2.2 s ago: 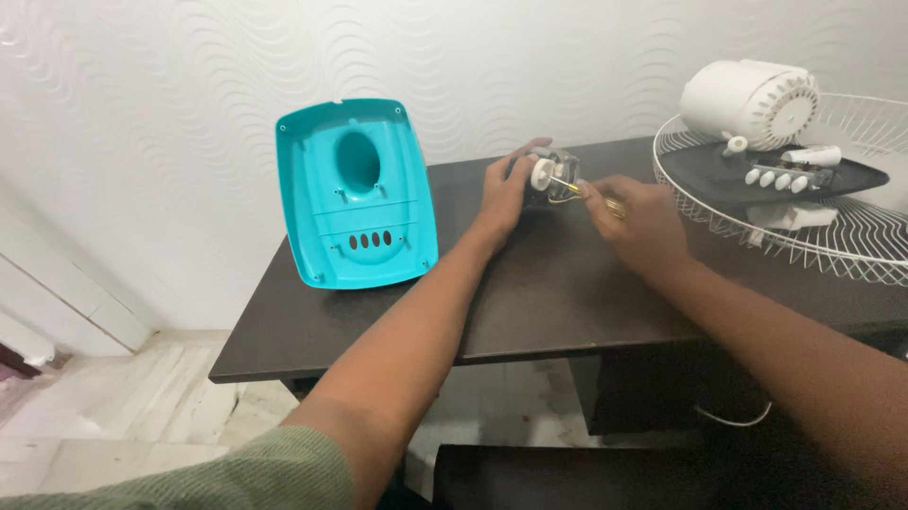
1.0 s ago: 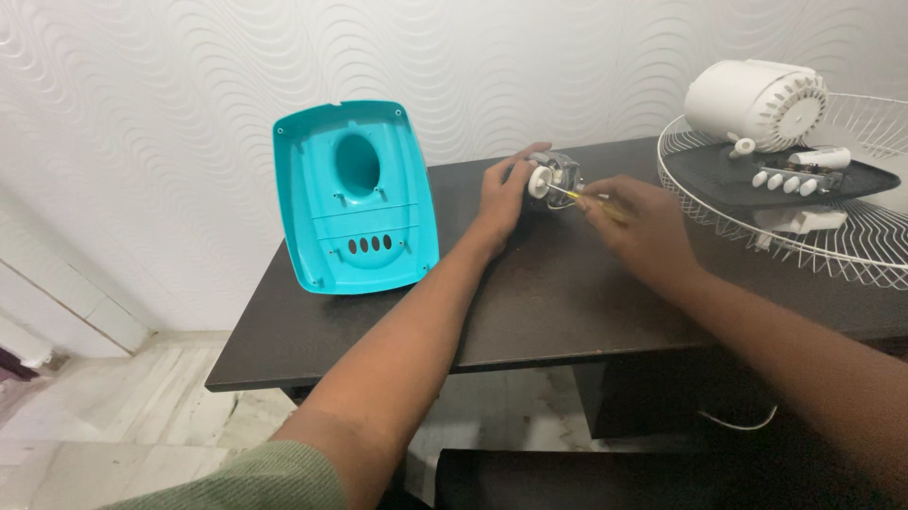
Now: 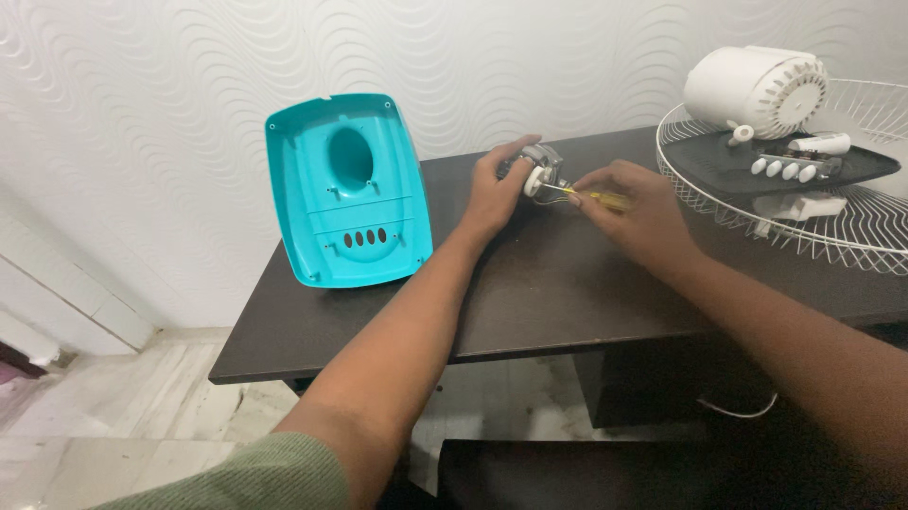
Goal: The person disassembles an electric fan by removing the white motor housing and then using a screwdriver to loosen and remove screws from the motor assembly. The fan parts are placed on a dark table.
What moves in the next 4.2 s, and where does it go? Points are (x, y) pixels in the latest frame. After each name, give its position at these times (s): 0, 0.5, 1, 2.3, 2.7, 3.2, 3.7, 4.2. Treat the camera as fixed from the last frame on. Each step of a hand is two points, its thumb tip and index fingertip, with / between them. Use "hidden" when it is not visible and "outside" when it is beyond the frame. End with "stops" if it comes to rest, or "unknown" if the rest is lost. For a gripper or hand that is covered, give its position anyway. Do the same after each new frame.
yellow-handled screwdriver: (586, 195) (590, 194) (584, 196) (585, 194) (562, 211) (595, 155) (585, 207) (575, 209)
small round white plastic gear: (535, 181) (538, 183) (538, 182) (539, 181) (542, 179) (541, 181) (547, 187) (561, 218)
right hand: (578, 198)/(581, 187) (579, 202)/(581, 191) (574, 205)/(578, 192) (576, 204)/(580, 191) (573, 192)/(584, 203) (605, 157)/(616, 199) (550, 216)/(560, 174) (544, 228)/(562, 200)

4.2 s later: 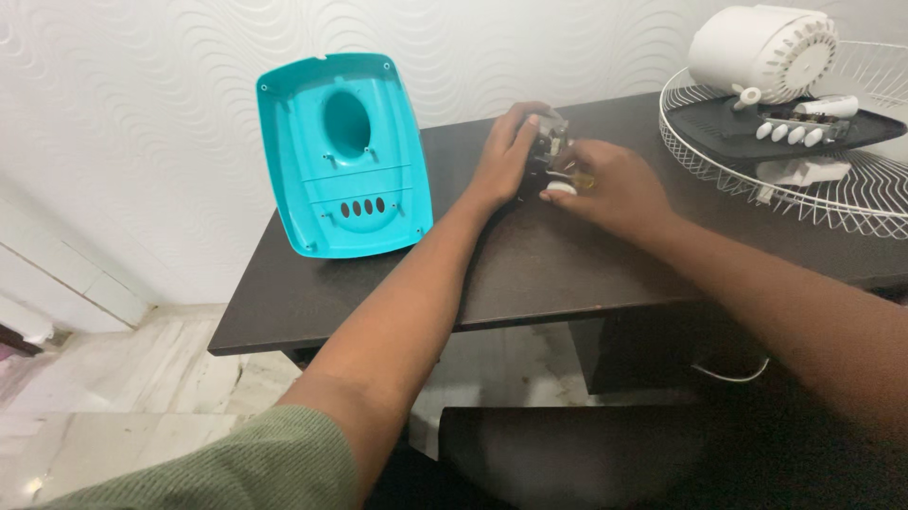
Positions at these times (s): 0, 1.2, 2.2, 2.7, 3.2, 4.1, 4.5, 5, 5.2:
yellow-handled screwdriver: (576, 178) (550, 226) (654, 150) (659, 145) (661, 144) (657, 146) (664, 143) (678, 144) (690, 137)
small round white plastic gear: (562, 188) (568, 175) (596, 189) (608, 188) (602, 176) (603, 173) (602, 164) (614, 141) (628, 142)
left hand: (532, 119)/(544, 111) (506, 95)/(518, 92) (597, 198)/(591, 179) (605, 198)/(608, 136) (608, 182)/(606, 123) (603, 181)/(606, 121) (604, 168)/(600, 114) (614, 155)/(610, 116) (629, 156)/(623, 110)
right hand: (544, 199)/(562, 170) (530, 225)/(517, 207) (610, 167)/(611, 155) (615, 164)/(617, 151) (612, 168)/(614, 153) (614, 170)/(613, 157) (625, 147)/(621, 142) (624, 142)/(620, 122) (639, 153)/(642, 132)

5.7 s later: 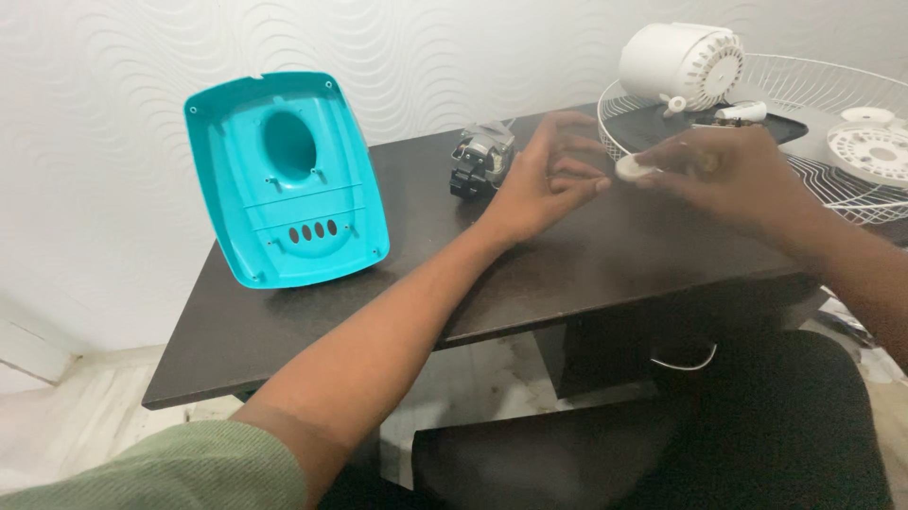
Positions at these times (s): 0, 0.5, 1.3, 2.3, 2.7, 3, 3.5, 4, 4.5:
metal fan motor assembly: (481, 159) (481, 159) (481, 159) (492, 169) (493, 148) (495, 151) (497, 156) (503, 159) (502, 145)
yellow-handled screwdriver: (699, 159) (886, 143) (799, 133) (543, 152) (553, 150) (552, 151) (545, 153) (545, 164) (554, 153)
small round white plastic gear: (634, 169) (813, 179) (768, 202) stops
left hand: (601, 185)/(588, 124) (599, 194)/(595, 138) (506, 124)/(480, 94) (512, 199)/(488, 129) (517, 169)/(484, 115) (520, 178)/(484, 119) (522, 178)/(493, 122) stops
right hand: (652, 185)/(649, 159) (820, 187)/(832, 172) (769, 158)/(781, 151) (541, 158)/(542, 150) (551, 154)/(549, 147) (550, 152)/(548, 146) (549, 154)/(546, 152) (551, 157)/(549, 154) (555, 152)/(556, 148)

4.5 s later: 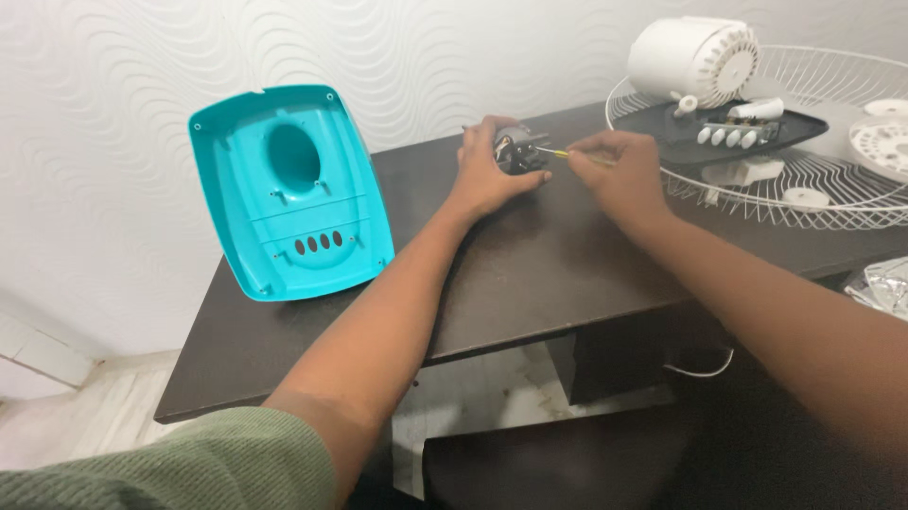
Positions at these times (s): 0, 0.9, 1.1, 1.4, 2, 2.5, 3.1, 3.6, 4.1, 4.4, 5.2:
yellow-handled screwdriver: (572, 156) (574, 158) (571, 160) (568, 161) (567, 164) (569, 164) (567, 163) (565, 165) (563, 164) stops
right hand: (573, 156)/(574, 151) (571, 159)/(571, 152) (569, 159)/(573, 155) (568, 157)/(574, 158) (561, 170)/(559, 154) (561, 166)/(559, 152) (559, 165)/(557, 152) (562, 156)/(569, 158) (557, 167)/(563, 155) (553, 174)/(563, 164) (557, 171)/(571, 176)

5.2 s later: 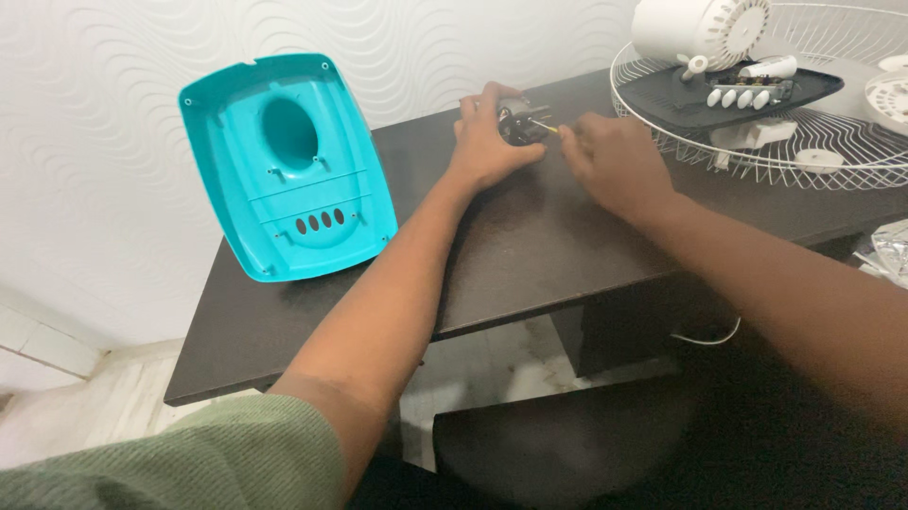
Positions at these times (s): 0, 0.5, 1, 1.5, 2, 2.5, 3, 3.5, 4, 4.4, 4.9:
left hand: (538, 154)/(515, 95) (537, 152)/(513, 92) (537, 153)/(512, 92) (537, 153)/(513, 93) (539, 152)/(514, 90) (539, 150)/(514, 89) (540, 148)/(514, 86) (541, 147)/(514, 87) (544, 149)/(516, 89) (543, 135)/(517, 89) (547, 138)/(533, 106)
right hand: (561, 136)/(576, 141) (556, 135)/(564, 127) (556, 132)/(561, 123) (559, 135)/(563, 125) (557, 137)/(557, 126) (559, 130)/(564, 121) stops

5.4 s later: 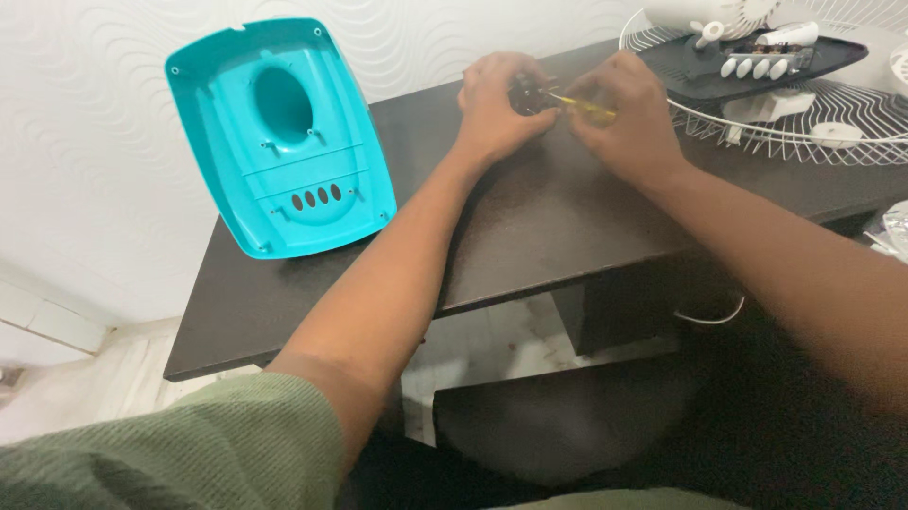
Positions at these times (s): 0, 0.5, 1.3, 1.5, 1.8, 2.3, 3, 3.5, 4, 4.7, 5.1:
yellow-handled screwdriver: (580, 105) (580, 102) (578, 105) (577, 107) (577, 105) (575, 105) (583, 107) (579, 107) (581, 108) (580, 92) (600, 80)
left hand: (549, 118)/(540, 83) (550, 118)/(541, 81) (550, 120)/(538, 83) (549, 119)/(539, 83) (549, 118)/(537, 82) (549, 117)/(540, 76) (547, 105)/(540, 82) (543, 102)/(539, 87) (540, 101)/(539, 80) (517, 73)/(519, 51) (520, 70)/(515, 57)
right hand: (575, 111)/(580, 97) (576, 104)/(585, 93) (572, 110)/(584, 102) (570, 109)/(585, 103) (573, 110)/(583, 101) (575, 107)/(581, 100) (576, 112)/(580, 97) (571, 109)/(577, 99) (578, 114)/(578, 96) (566, 105)/(584, 107) (576, 90)/(582, 97)

